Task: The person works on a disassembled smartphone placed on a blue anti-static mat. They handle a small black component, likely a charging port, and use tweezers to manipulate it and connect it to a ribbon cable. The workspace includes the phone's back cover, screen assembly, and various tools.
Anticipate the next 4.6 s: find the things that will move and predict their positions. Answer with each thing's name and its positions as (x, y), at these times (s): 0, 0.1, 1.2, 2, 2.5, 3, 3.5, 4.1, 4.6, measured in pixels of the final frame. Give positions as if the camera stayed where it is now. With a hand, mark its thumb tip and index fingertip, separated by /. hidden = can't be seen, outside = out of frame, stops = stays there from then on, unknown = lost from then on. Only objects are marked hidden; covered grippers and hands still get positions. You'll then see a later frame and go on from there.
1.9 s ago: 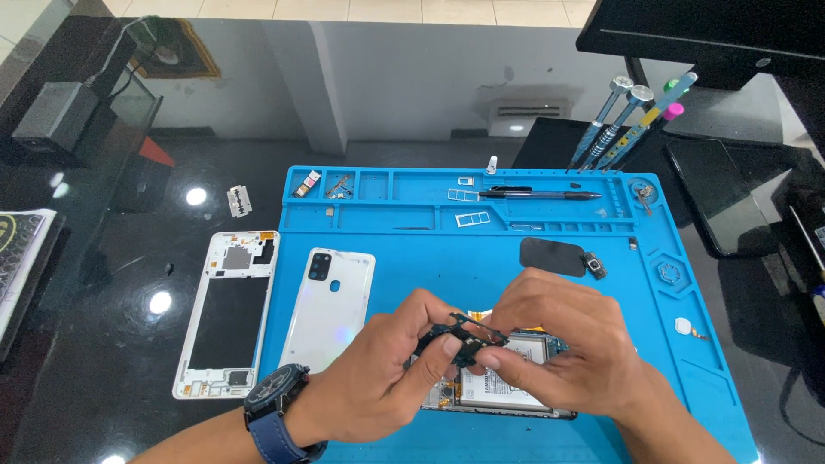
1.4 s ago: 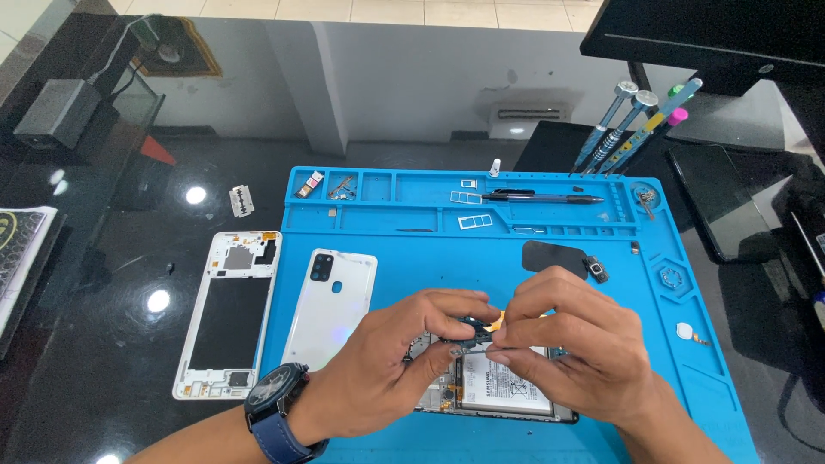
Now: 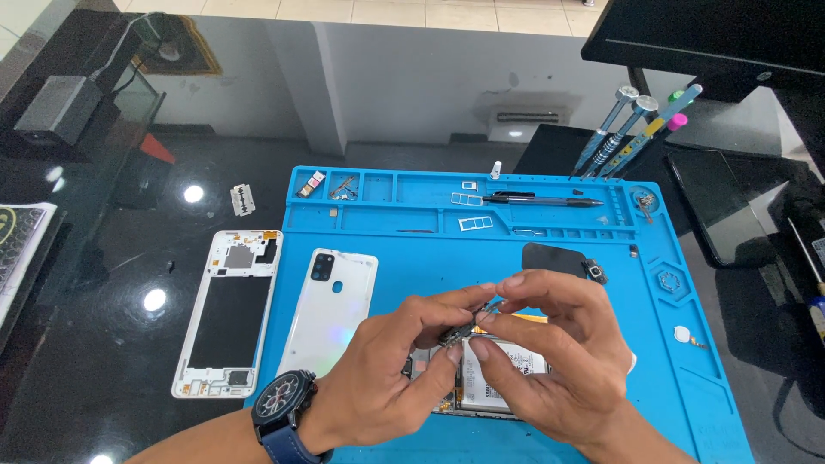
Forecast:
phone motherboard: (464, 329) (466, 328) (481, 317) (462, 278) (448, 254) (434, 279) (418, 274) stops
small black camera module: hidden hidden hidden (479, 355) (479, 355) (526, 436) (533, 432) (466, 304) (474, 315)
left hand: (456, 351)/(469, 320) (459, 351)/(468, 322) (464, 349)/(474, 317) (462, 319)/(462, 273) (444, 282)/(445, 246) (431, 281)/(435, 257) (426, 267)/(430, 231) (455, 314)/(467, 304) (468, 323)/(467, 309)
right hand: (479, 333)/(489, 322) (479, 329)/(490, 321) (486, 336)/(488, 279) (488, 300)/(490, 244) (512, 303)/(511, 298) (531, 462)/(543, 439) (536, 451)/(547, 439) (481, 308)/(480, 314) (491, 328)/(480, 321)

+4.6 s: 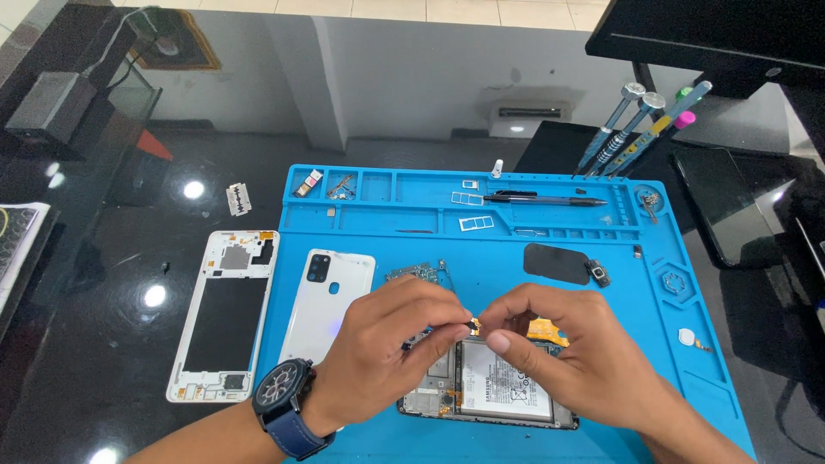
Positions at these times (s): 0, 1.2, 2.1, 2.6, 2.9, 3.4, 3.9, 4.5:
left hand: (467, 333)/(466, 318) (469, 345)/(464, 342) (471, 344)/(475, 334) (471, 346)/(469, 340) (470, 345)/(468, 335) (466, 340)/(466, 333) (467, 338)/(458, 339) (470, 350)/(478, 339)
right hand: (491, 337)/(480, 329) (483, 341)/(475, 327) (487, 344)/(483, 330) (485, 344)/(479, 330) (482, 342)/(478, 329) (477, 340)/(475, 324) (479, 332)/(475, 316) (487, 346)/(508, 314)

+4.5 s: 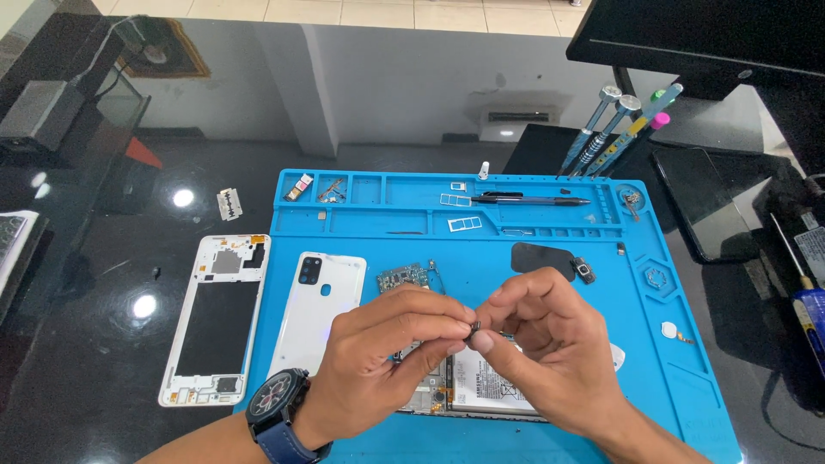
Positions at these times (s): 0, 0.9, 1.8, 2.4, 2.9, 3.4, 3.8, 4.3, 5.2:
large black camera module: (584, 271) (584, 271) (584, 271) (584, 271) (584, 271) (584, 271) (584, 271) (585, 267) (517, 268)
small black camera module: (473, 327) (444, 302) hidden hidden (607, 244) (606, 243) (606, 248) (604, 248) (600, 247)
left hand: (459, 342)/(466, 331) (438, 308)/(438, 296) (608, 252)/(617, 259) (596, 223)/(607, 227) (599, 238)/(614, 234) (597, 233)/(621, 236) (568, 258)/(587, 239) (566, 255)/(580, 255) (499, 274)/(509, 259)
right hand: (476, 340)/(496, 308) (578, 286)/(587, 268) (677, 248)/(662, 238) (654, 265)/(635, 253) (647, 257)/(631, 247) (641, 259)/(628, 249) (630, 252)/(621, 241) (639, 244)/(615, 236) (599, 259)/(591, 236)

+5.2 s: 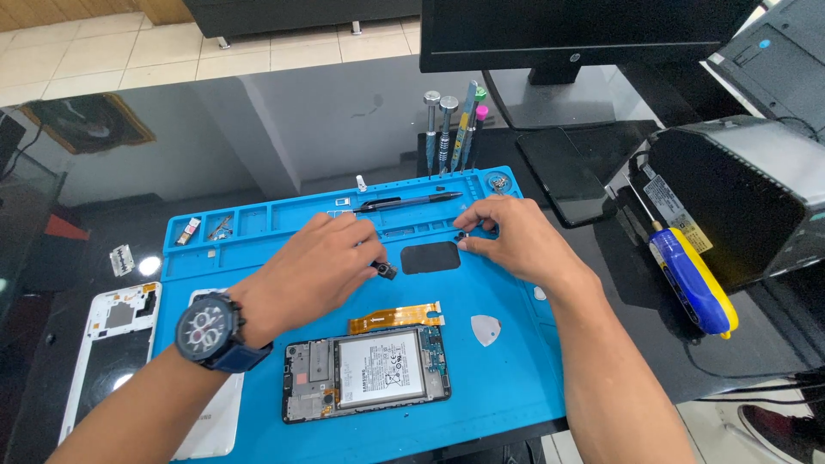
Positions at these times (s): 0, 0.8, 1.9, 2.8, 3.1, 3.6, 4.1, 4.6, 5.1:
large black camera module: (384, 269) (318, 303) (317, 316) (314, 306) (309, 312) (290, 313) (299, 325) stops
small black camera module: (462, 236) (450, 237) (458, 236) (456, 237) (457, 235) (409, 235) stops
left hand: (373, 279)/(382, 263) (310, 315)/(324, 298) (311, 331)/(324, 312) (312, 323)/(319, 306) (318, 327)/(316, 310) (316, 328)/(316, 302) (328, 346)/(322, 309) (315, 335)/(314, 311) (321, 334)/(319, 320)
right hand: (463, 246)/(456, 227) (457, 243)/(453, 227) (471, 237)/(460, 230) (463, 241)/(460, 232) (466, 244)/(464, 231) (346, 326)/(346, 297) (341, 328)/(341, 315) (341, 325)/(338, 311) (338, 329)/(344, 324)

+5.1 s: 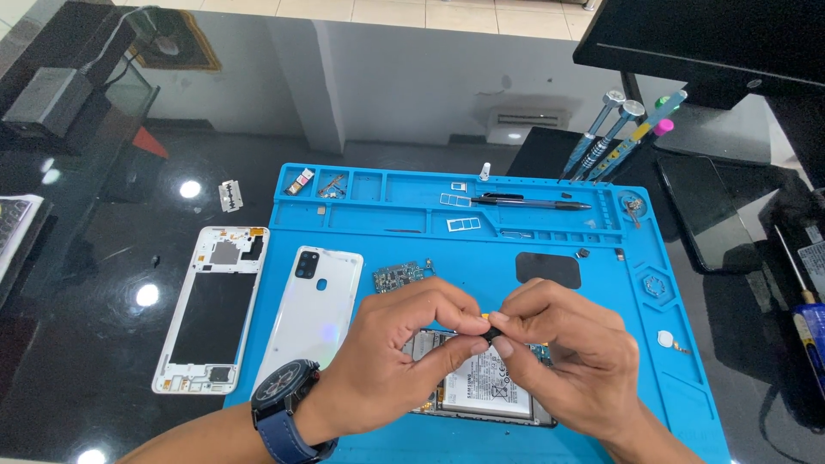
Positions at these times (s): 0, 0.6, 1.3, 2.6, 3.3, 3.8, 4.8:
large black camera module: (491, 334) (494, 328) (494, 333) (481, 310) stops
left hand: (484, 344)/(485, 328) (486, 344)/(489, 329) (484, 364)/(481, 334) (470, 319)/(482, 305) (474, 319)/(480, 310) (475, 320)/(480, 308) (474, 323)/(476, 315)
right hand: (492, 339)/(500, 336) (497, 336)/(503, 323) (503, 347)/(507, 329) (489, 321)/(490, 304) (491, 314)/(487, 299) (490, 315)/(486, 297) (492, 316)/(493, 303)

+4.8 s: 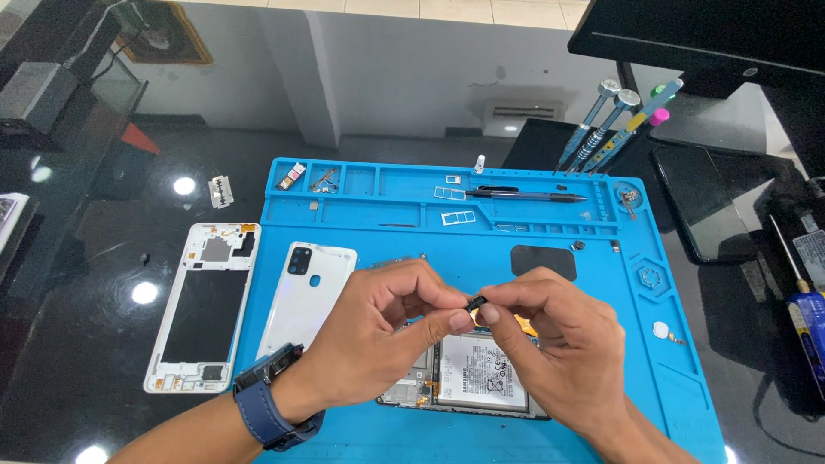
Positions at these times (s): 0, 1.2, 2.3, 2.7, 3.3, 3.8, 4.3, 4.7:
large black camera module: (474, 303) (483, 306) (485, 326) (488, 316) stops
left hand: (468, 319)/(470, 310) (466, 325)/(473, 309) (472, 345)/(471, 337) (477, 339)/(480, 311) (480, 332)/(476, 314) (484, 336)/(480, 322) (482, 333)/(478, 326) (479, 335)/(481, 314)
right hand: (486, 311)/(487, 298) (492, 324)/(496, 300) (501, 333)/(507, 320) (496, 325)/(499, 307) (498, 320)/(497, 301) (496, 315)/(495, 300) (494, 320)/(496, 306) (499, 322)/(503, 304)

